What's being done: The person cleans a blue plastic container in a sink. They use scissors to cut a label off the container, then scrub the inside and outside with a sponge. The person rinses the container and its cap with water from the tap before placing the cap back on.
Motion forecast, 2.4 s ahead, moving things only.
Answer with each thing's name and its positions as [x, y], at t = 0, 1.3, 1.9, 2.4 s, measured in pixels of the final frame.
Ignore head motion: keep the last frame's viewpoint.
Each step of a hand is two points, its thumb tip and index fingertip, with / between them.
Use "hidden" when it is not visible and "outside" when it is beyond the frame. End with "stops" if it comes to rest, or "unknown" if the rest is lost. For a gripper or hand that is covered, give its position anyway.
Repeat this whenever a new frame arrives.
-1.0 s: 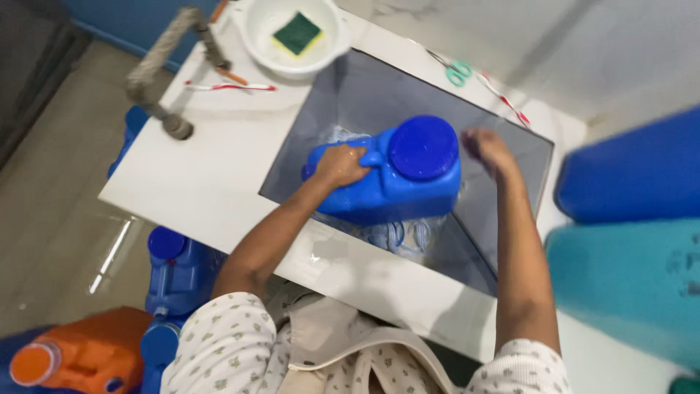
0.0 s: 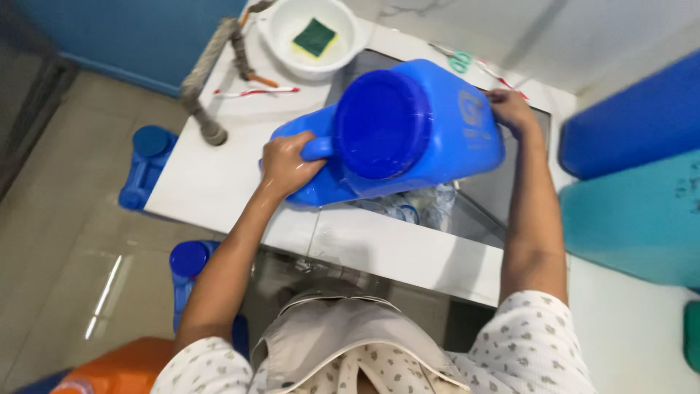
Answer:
blue plastic jerrycan with dark blue cap: [388, 137] [375, 135] [399, 132] [354, 107]
left hand: [326, 157]/[315, 146] [309, 168]/[309, 167] [309, 189]/[309, 176] [270, 175]/[270, 166]
right hand: [484, 105]/[482, 102] [520, 70]/[513, 71] [503, 75]/[496, 78] [448, 82]/[441, 86]

